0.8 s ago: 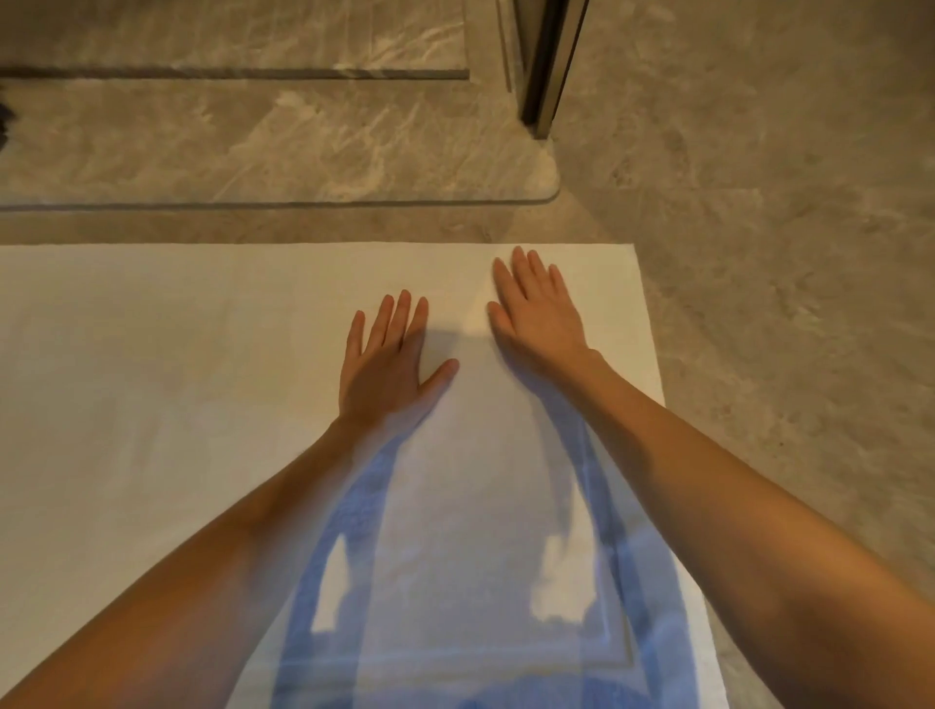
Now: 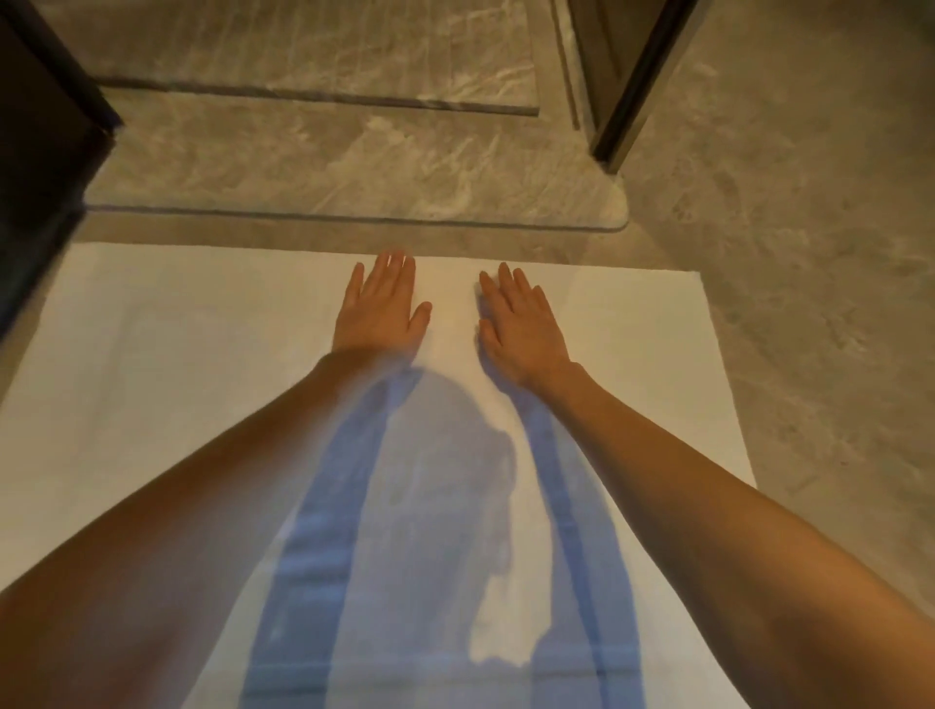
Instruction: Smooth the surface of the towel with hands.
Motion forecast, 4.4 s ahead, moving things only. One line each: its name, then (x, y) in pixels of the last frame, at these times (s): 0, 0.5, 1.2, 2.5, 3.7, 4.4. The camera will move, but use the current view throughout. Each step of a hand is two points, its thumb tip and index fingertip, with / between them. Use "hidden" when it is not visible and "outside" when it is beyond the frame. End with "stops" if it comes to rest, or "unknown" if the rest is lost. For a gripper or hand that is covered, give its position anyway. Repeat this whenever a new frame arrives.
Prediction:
left hand: (423, 298)/(405, 251) (332, 323)/(308, 262) (260, 327)/(227, 281) (262, 400)/(231, 344) (314, 551)/(291, 477) (349, 583)/(316, 502)
right hand: (487, 315)/(489, 271) (466, 311)/(471, 273) (508, 347)/(534, 308) (466, 396)/(493, 342) (420, 526)/(442, 464) (381, 569)/(418, 492)

